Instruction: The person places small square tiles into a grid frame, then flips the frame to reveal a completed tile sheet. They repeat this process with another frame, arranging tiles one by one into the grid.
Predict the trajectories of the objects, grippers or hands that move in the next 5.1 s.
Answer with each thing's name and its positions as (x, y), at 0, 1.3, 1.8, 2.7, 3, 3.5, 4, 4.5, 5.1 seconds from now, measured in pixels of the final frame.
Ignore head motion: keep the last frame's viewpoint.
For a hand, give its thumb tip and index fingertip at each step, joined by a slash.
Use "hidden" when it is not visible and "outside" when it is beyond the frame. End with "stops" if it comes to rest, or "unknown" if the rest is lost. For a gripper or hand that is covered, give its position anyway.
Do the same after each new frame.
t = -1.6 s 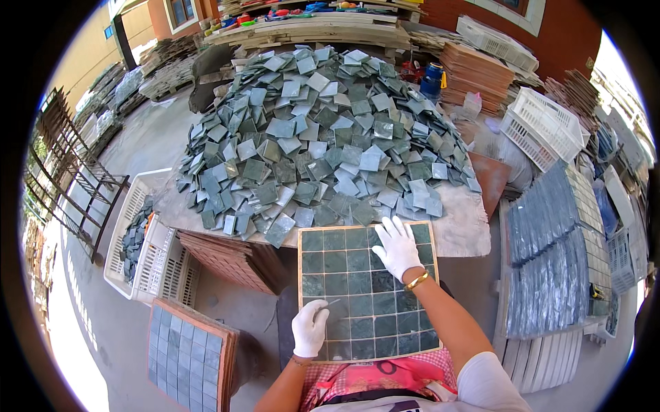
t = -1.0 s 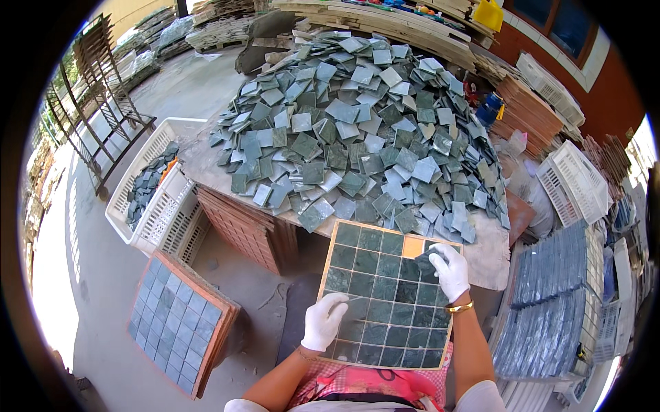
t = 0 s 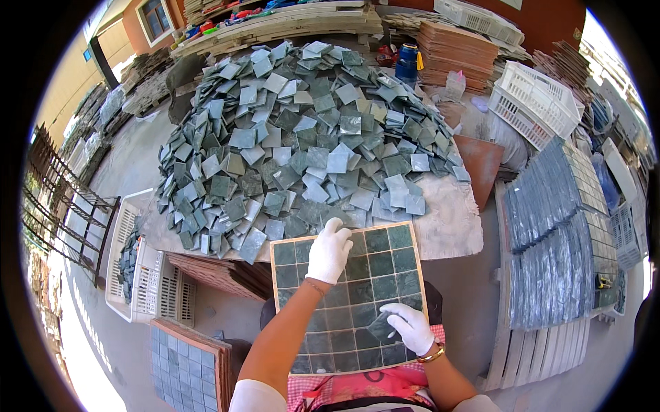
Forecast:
green square tile: (354, 244) (354, 243) (354, 243) (354, 243) (354, 243) (354, 243) (354, 243) (360, 249) (376, 287)
green square tile: (382, 328) (393, 319) (378, 333) (346, 347) (216, 305) hidden hidden hidden hidden
left hand: (349, 241)/(348, 234) (354, 319)/(343, 291) (347, 351)/(350, 334) (338, 352)/(343, 343) (210, 311)/(218, 306) (233, 324)/(236, 313) (322, 334)/(313, 314) stops
right hand: (390, 319)/(382, 309) (402, 314)/(392, 302) (382, 328)/(367, 320) (364, 346)/(356, 324) (372, 341)/(364, 321) (371, 261)/(375, 231) (369, 254)/(364, 237) (363, 249)/(359, 229) (389, 288)/(392, 272)

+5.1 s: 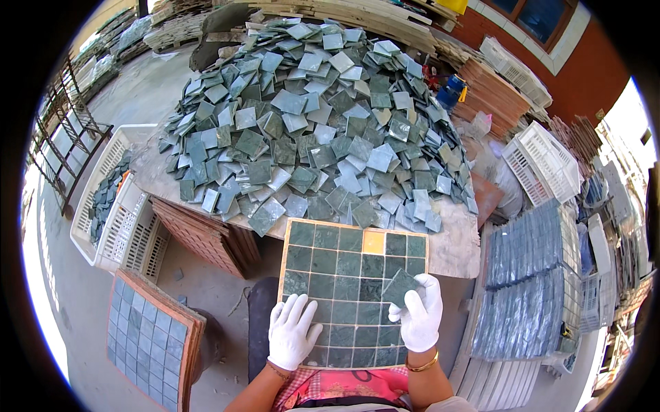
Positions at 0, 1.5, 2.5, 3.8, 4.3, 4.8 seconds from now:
green square tile: (400, 288) (374, 245) stops
left hand: (319, 327)/(314, 304) (315, 324)/(312, 304) (312, 323)/(309, 304) (360, 335)/(369, 304) (278, 316)/(265, 288) (247, 327)/(262, 305)
right hand: (408, 292)/(412, 278) (380, 226)/(388, 214) (367, 245)/(378, 218) (407, 315)/(422, 295) (411, 318)/(421, 297) (303, 370)/(295, 344)

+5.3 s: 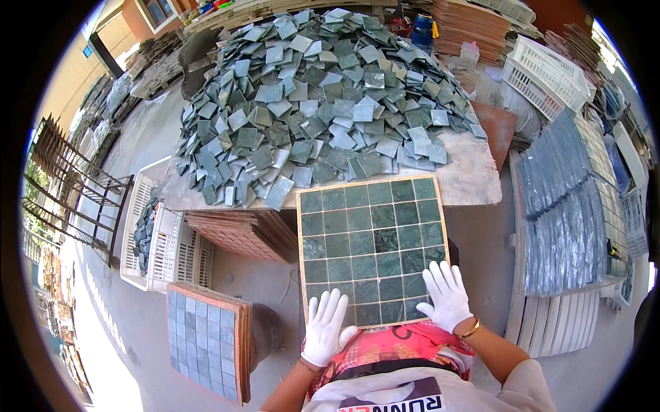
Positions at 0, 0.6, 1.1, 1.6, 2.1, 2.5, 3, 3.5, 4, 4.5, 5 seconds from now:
orange grid tray: hidden hidden hidden hidden hidden (231, 236) (231, 236) (229, 246) (218, 256) (176, 249) (261, 280)
left hand: (357, 327)/(342, 297) (287, 286)/(269, 271) (334, 252)/(317, 225) (329, 225)/(313, 202) (331, 236)/(312, 212) (318, 285)/(298, 262) (277, 247)/(255, 232) (253, 254)/(255, 254) (171, 258)/(168, 252) (60, 249)/(67, 236) (148, 240)/(155, 232)
right hand: (419, 308)/(426, 272) (459, 284)/(470, 258) (408, 244)/(414, 214) (409, 224)/(413, 199) (400, 275)/(398, 250) (404, 277)/(400, 255) (407, 271)/(404, 247) (407, 270)/(404, 248) (404, 275)/(401, 254) (372, 276)/(363, 257) (367, 288)/(358, 283)

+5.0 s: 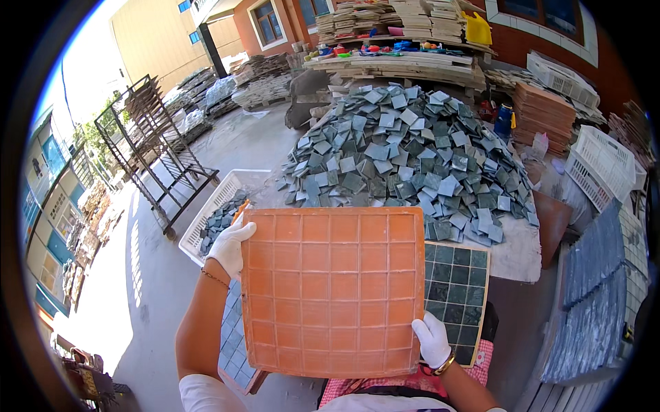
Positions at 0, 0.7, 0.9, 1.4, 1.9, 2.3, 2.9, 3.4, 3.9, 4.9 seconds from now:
yellow grid frame: (445, 304) (445, 304) (445, 304) (445, 304) (445, 304) (445, 304) (434, 302) (425, 301) (435, 279) (425, 292)
orange grid tray: (332, 291) (357, 305) (364, 305) (394, 271) (438, 297) (427, 316) (426, 300) (425, 299) (431, 301) hidden
left hand: (252, 224)/(259, 221) (271, 253)/(279, 251) (275, 252)/(285, 250) (269, 217)/(304, 223) (357, 317)/(370, 310) (356, 333)/(360, 332) (360, 309)/(342, 314) (375, 288)/(379, 289) (357, 259)/(362, 249) (401, 271)/(390, 242)
right hand: (414, 323)/(408, 318) (439, 322)/(432, 323) (448, 319)/(442, 322) (479, 295)/(483, 275) (497, 306)/(498, 295) (495, 332)/(479, 332) (475, 314)/(483, 325) (471, 309)/(464, 302) (507, 281)/(501, 268) (461, 276)/(481, 248)

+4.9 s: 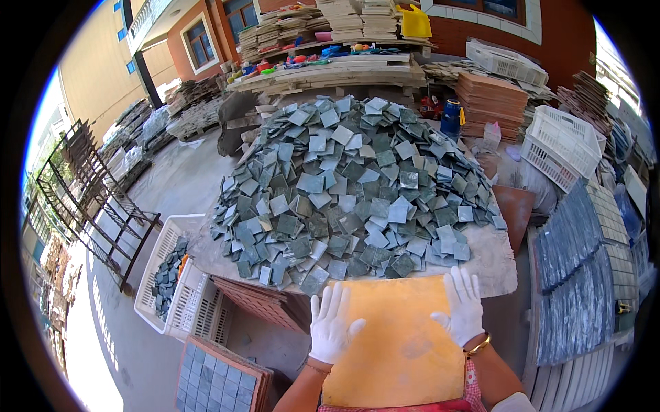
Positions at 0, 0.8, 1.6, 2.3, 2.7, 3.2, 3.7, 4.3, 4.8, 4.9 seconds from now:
yellow grid frame: (395, 340) (395, 341) (400, 251) (396, 182) (399, 188) stops
left hand: (364, 319)/(345, 290) (328, 364)/(320, 341) (307, 259)/(304, 243) (344, 216)/(346, 213) (384, 263)/(373, 230) (393, 350)/(394, 314) (365, 314)/(360, 284) (361, 308)/(352, 277) (379, 313)/(368, 282) (387, 320)/(374, 288)
right hand: (432, 312)/(449, 278) (458, 359)/(467, 334) (495, 263)/(486, 238) (453, 211)/(455, 202) (426, 262)/(432, 233) (402, 355)/(397, 320) (420, 315)/(427, 282) (421, 349)/(424, 314) stops

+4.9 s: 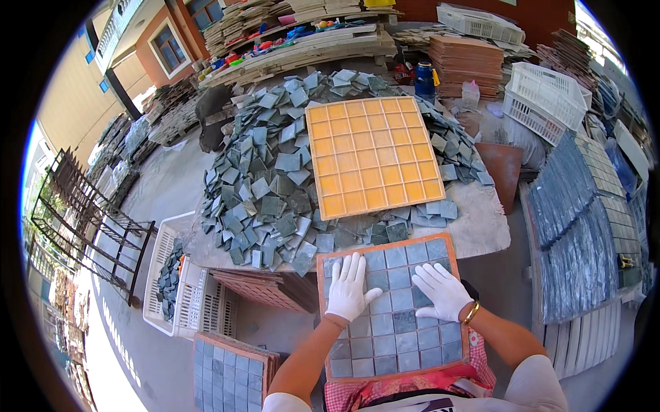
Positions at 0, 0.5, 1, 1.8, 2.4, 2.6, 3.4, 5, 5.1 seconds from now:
left hand: (379, 289)/(361, 258) (351, 282)/(340, 253) (341, 292)/(327, 267) (365, 317)/(340, 290) (365, 335)/(343, 305) (358, 350)/(334, 320) (371, 384)/(367, 356) (333, 335)/(346, 333) (335, 333)/(350, 331)

